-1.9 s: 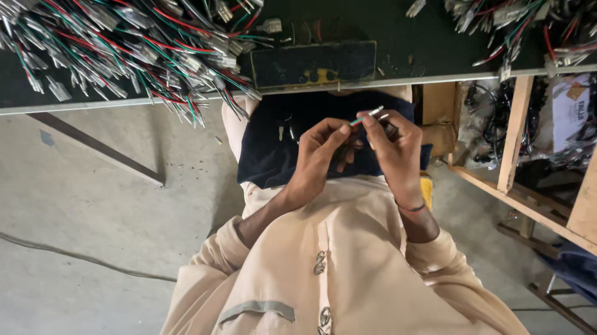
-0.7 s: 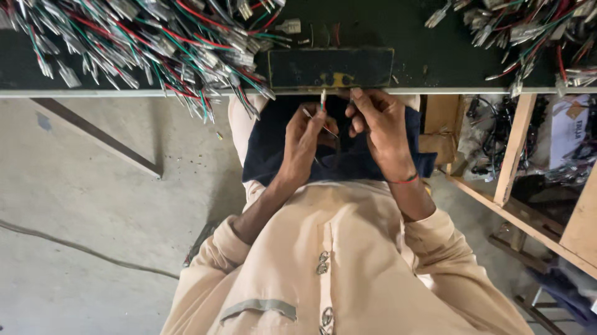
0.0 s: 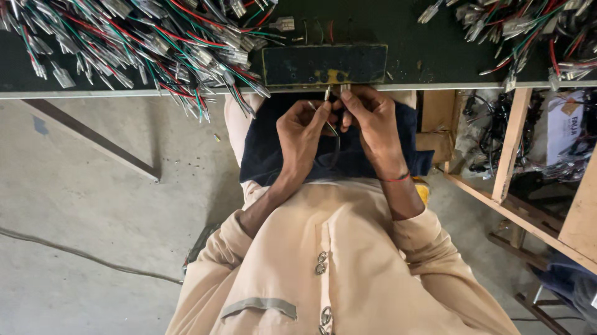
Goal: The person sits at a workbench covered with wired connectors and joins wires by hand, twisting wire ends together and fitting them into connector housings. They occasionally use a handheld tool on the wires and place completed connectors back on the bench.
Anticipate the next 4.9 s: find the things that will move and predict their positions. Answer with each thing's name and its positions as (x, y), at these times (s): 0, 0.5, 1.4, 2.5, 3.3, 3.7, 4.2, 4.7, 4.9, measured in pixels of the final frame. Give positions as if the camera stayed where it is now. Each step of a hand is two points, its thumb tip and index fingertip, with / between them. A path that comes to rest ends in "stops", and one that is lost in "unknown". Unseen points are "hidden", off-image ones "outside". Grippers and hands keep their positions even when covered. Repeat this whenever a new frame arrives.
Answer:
black key switch with cable and coloured wires: (337, 144) (339, 144) (331, 140) (323, 141) (320, 143) (316, 145) (310, 147) stops
left hand: (326, 104)/(328, 107) (329, 104)/(330, 104) (324, 98)/(323, 100) (308, 97)/(308, 103) (302, 103)/(299, 104) (313, 104)/(305, 103) (299, 107)/(296, 112) stops
right hand: (347, 92)/(340, 95) (344, 93)/(338, 95) (338, 89)/(334, 90) (322, 100)/(318, 101) (311, 99)/(310, 105) (311, 97)/(308, 105) stops

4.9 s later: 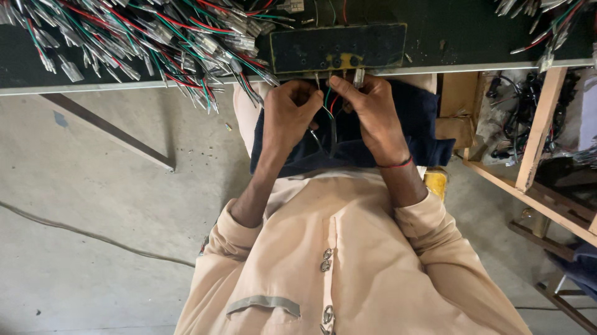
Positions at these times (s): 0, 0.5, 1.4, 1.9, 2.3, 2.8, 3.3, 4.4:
black key switch with cable and coloured wires: (334, 137) (333, 136) (330, 133) (330, 133) (353, 152) (351, 148) (350, 150) (384, 156)
left hand: (320, 91)/(318, 95) (317, 91)/(318, 93) (315, 85)/(317, 84) (316, 82)/(318, 80) (330, 83)/(332, 81) (423, 156)/(439, 119) (414, 171)/(405, 160) (399, 162)/(415, 138)
right hand: (335, 81)/(332, 83) (337, 81)/(334, 85) (350, 99)/(329, 88) (306, 119)/(299, 101) (394, 141)/(394, 121) (424, 169)/(428, 147) (450, 170)/(447, 156) (441, 153)/(432, 151)

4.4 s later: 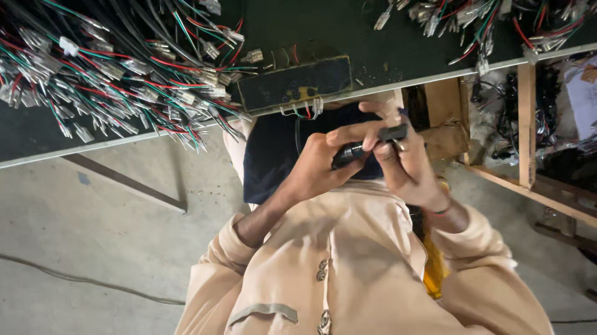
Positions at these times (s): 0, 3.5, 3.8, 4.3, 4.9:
black key switch with cable and coloured wires: hidden hidden hidden outside (351, 150)
right hand: (374, 142)/(369, 142) (457, 123)/(455, 106) (467, 124)/(465, 103) (440, 20)/outside (375, 154)/(366, 137)

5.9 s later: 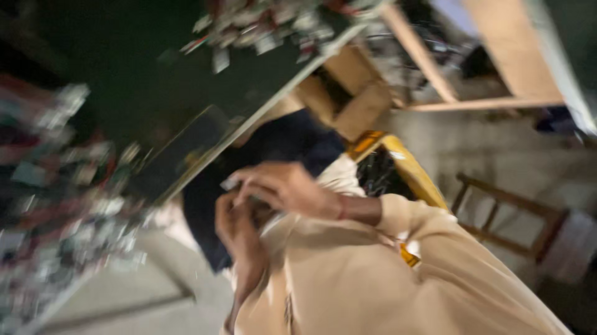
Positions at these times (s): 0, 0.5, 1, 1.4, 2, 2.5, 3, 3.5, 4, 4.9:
black key switch with cable and coloured wires: (238, 200) (236, 196) (246, 189) (239, 178) (240, 172) (242, 169) (241, 174) (238, 177) (234, 182) (231, 178)
left hand: (242, 201)/(248, 199) (226, 198)/(232, 192) (230, 186)/(237, 180) (218, 174)/(226, 168) (220, 156)/(228, 157) (220, 151)/(227, 150) (222, 158)/(224, 154) (216, 162)/(222, 159) (199, 170)/(218, 162) (208, 174)/(210, 171)
right hand: (251, 190)/(241, 175) (246, 170)/(239, 175) (252, 161)/(244, 160) (225, 142)/(228, 146) (230, 146)/(230, 145) (233, 145)/(232, 146) (235, 150)/(234, 152) (237, 152)/(237, 155) (236, 153)/(236, 155) (224, 149)/(222, 154)

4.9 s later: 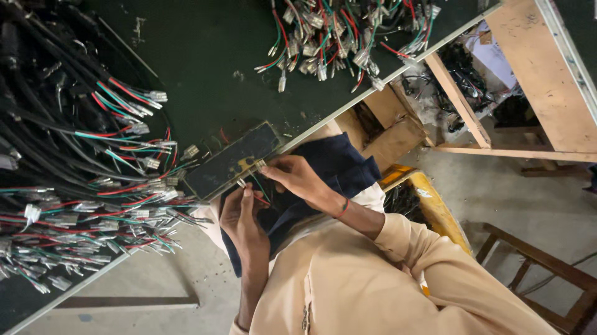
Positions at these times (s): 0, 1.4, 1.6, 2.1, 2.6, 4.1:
left hand: (246, 192)/(249, 189) (254, 178)/(257, 180) (254, 177)/(257, 179) (251, 178)/(252, 180) (243, 185)/(242, 188) (245, 185)/(250, 184)
right hand: (264, 170)/(262, 174) (267, 168)/(268, 173) (265, 168)/(266, 173) (264, 167)/(264, 172) (255, 177)/(254, 179) (254, 177)/(254, 179)

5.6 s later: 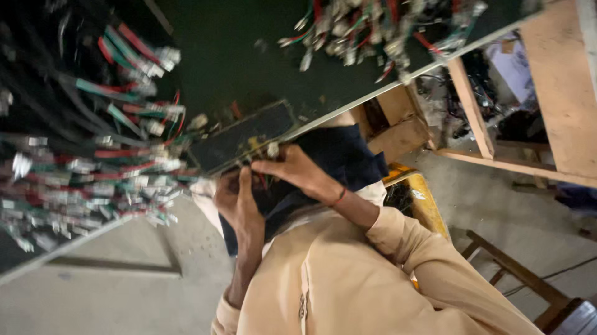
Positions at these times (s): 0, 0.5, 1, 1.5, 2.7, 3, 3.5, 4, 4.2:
black key switch with cable and coloured wires: (268, 188) (265, 183) (265, 184) (273, 178) (277, 176) (276, 175) (288, 169) (289, 179) (292, 186)
left hand: (244, 169)/(247, 172) (245, 171)/(248, 169) (244, 169)/(249, 172) (249, 162)/(254, 164) (247, 155)/(254, 151) (246, 152)/(253, 150) (254, 187)/(240, 177) (272, 160)/(265, 156) (275, 161)/(268, 157)
right hand: (256, 164)/(253, 162) (255, 163)/(254, 166) (269, 165)/(262, 169) (272, 153)/(268, 161) (276, 159)/(264, 144) (276, 157)/(268, 144) (313, 163)/(311, 151) (304, 168)/(301, 162) (285, 151)/(280, 157)

